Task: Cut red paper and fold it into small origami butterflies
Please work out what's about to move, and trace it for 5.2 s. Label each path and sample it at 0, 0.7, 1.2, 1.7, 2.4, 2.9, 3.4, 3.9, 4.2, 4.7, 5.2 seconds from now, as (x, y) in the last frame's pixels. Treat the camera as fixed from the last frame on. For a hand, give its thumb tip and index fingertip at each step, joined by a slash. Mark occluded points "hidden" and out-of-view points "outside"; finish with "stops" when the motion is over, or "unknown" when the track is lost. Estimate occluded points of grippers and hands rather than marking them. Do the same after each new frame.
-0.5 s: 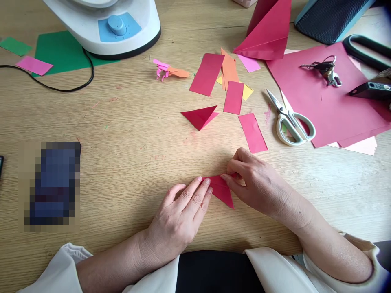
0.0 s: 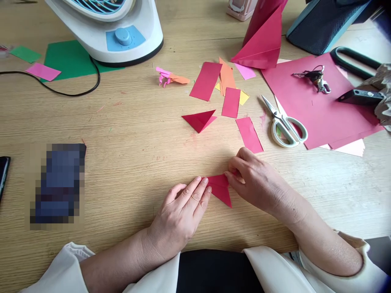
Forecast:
small folded red paper triangle: (219, 186) (221, 182) (217, 184) (231, 158) (216, 146) (218, 148) (217, 148) (220, 152) (218, 151) (220, 158) (222, 159)
left hand: (198, 204)/(210, 190) (198, 204)/(212, 186) (196, 195)/(201, 180) (219, 163)/(210, 163) (216, 150)/(205, 157) (216, 152)/(203, 160) (219, 152)/(210, 158) (218, 153)/(206, 162) (220, 154)/(208, 163) (219, 159)/(208, 166) (218, 158)/(206, 166)
right hand: (230, 171)/(236, 176) (220, 202)/(214, 181) (228, 202)/(223, 181) (243, 170)/(242, 152) (219, 146)/(223, 151) (223, 146)/(224, 150) (223, 149)/(225, 152) (234, 138)/(233, 147) (223, 151)/(223, 151) (247, 129)/(245, 135) (238, 136)/(239, 146)

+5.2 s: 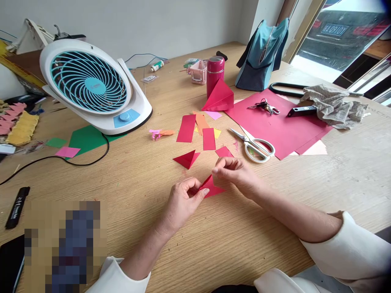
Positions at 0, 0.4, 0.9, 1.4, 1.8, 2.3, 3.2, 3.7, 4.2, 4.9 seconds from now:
small folded red paper triangle: (210, 187) (208, 188) (207, 195) (206, 191) (207, 176) (214, 177) (181, 198) (144, 190) stops
small folded red paper triangle: (186, 159) (186, 159) (186, 159) (186, 159) (186, 159) (186, 159) (186, 159) (181, 163) (188, 169) (193, 168)
left hand: (207, 188)/(199, 197) (207, 185)/(204, 191) (204, 186)/(202, 195) (202, 183)/(201, 191) (193, 174)/(193, 182) (199, 179)/(200, 186) (170, 180)/(167, 187) (162, 168)/(164, 163) (189, 171)/(189, 173) (187, 172)/(186, 179)
right hand: (212, 169)/(219, 174) (204, 187)/(211, 186) (207, 182)/(211, 180) (204, 187)/(212, 187) (210, 172)/(219, 176) (207, 179)/(214, 183) (216, 160)/(221, 165) (187, 157)/(193, 159) (196, 174)/(202, 174) (197, 175)/(203, 175)

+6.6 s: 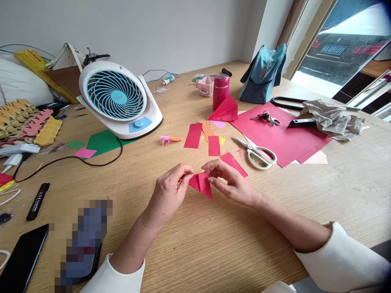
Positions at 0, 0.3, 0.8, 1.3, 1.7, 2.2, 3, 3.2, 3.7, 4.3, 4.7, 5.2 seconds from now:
small folded red paper triangle: (202, 183) (204, 191) (209, 193) (209, 199) (214, 209) (215, 211) (224, 213) stops
left hand: (189, 175)/(193, 176) (194, 180)/(201, 184) (198, 189)/(204, 192) (204, 198)/(207, 196) (208, 210)/(210, 207) (212, 211)/(212, 207) (212, 210)/(210, 212) (209, 209)/(207, 212) (207, 206)/(204, 212) (208, 211)/(212, 208) (211, 230)/(221, 217) (211, 231)/(222, 217)
right hand: (209, 179)/(204, 171) (206, 192)/(203, 187) (210, 188)/(212, 188) (219, 198)/(215, 195) (222, 203)/(222, 206) (226, 205)/(227, 206) (227, 212)/(237, 213) (227, 211)/(238, 212) (226, 206)/(235, 209) (225, 203)/(231, 207) stops

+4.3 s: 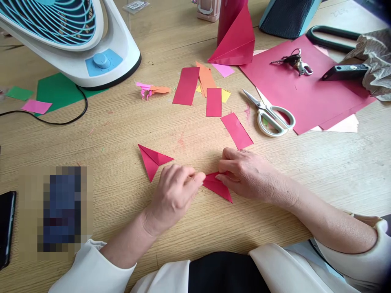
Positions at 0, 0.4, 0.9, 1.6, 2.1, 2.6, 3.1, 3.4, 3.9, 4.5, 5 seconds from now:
small folded red paper triangle: (218, 185) (218, 184) (217, 184) (217, 184) (217, 184) (217, 184) (219, 183) (215, 175) (213, 147) stops
left hand: (199, 183)/(205, 179) (201, 202)/(214, 189) (202, 204)/(215, 189) (200, 206)/(214, 189) (201, 206)/(212, 189) (200, 205)/(212, 189) (201, 194)/(210, 184) (203, 178)/(205, 173) (199, 153)/(197, 153) (200, 150)/(202, 152) (204, 153)/(204, 157)
right hand: (220, 174)/(227, 178) (220, 174)/(226, 179) (221, 173)/(227, 178) (221, 172)/(227, 178) (220, 170)/(226, 176) (223, 168)/(225, 170) (231, 174)/(235, 177) (223, 181)/(230, 182) (213, 146)/(220, 147) (207, 150)/(212, 151) (206, 153)/(215, 156)

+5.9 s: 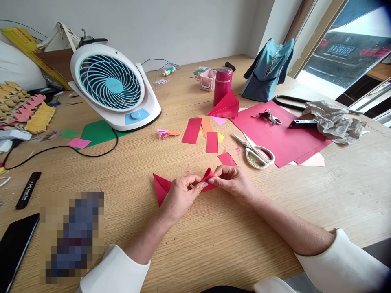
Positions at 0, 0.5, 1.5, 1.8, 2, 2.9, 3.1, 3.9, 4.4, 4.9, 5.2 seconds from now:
small folded red paper triangle: (208, 179) (208, 182) (210, 185) (212, 189) (213, 192) (207, 188) (207, 186) (210, 191) (210, 176) stops
left hand: (207, 183)/(205, 189) (210, 185)/(206, 192) (208, 189)/(198, 196) (208, 192)/(199, 198) (208, 194)/(198, 200) (208, 183)/(206, 190) (208, 182)/(204, 187) (206, 186)/(205, 192) (205, 180)/(204, 182) (205, 180)/(202, 185) (201, 176)/(198, 182)
right hand: (209, 180)/(215, 182) (208, 183)/(214, 184) (216, 173)/(219, 173) (209, 185)/(217, 186) (217, 170)/(222, 175) (207, 192)/(213, 193) (206, 189)/(216, 190) (211, 177)/(217, 186) (211, 176)/(219, 181) (210, 182)/(211, 180) (211, 178)/(210, 177)

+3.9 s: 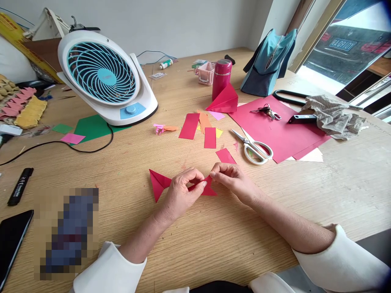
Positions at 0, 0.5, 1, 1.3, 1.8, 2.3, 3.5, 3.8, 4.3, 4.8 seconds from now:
small folded red paper triangle: (207, 186) (207, 172) (207, 172) (210, 171) (213, 170) (209, 169) (196, 166) (198, 170) (202, 180) (200, 181)
left hand: (203, 182)/(202, 188) (202, 175)/(201, 178) (202, 175)/(199, 181) (198, 171)/(195, 178) (198, 172)/(199, 177) (194, 168)/(194, 170) (192, 167)/(187, 168) (197, 169)/(191, 171) (196, 169)/(194, 175) (199, 170)/(196, 176)
right hand: (208, 172)/(214, 181) (208, 172)/(216, 176) (207, 177)/(208, 175) (208, 173)/(207, 172) (210, 171)/(211, 173) (210, 170)/(219, 178) (204, 177)/(210, 182) (205, 178)/(208, 176) (204, 179)/(210, 182) (202, 181)/(211, 184)

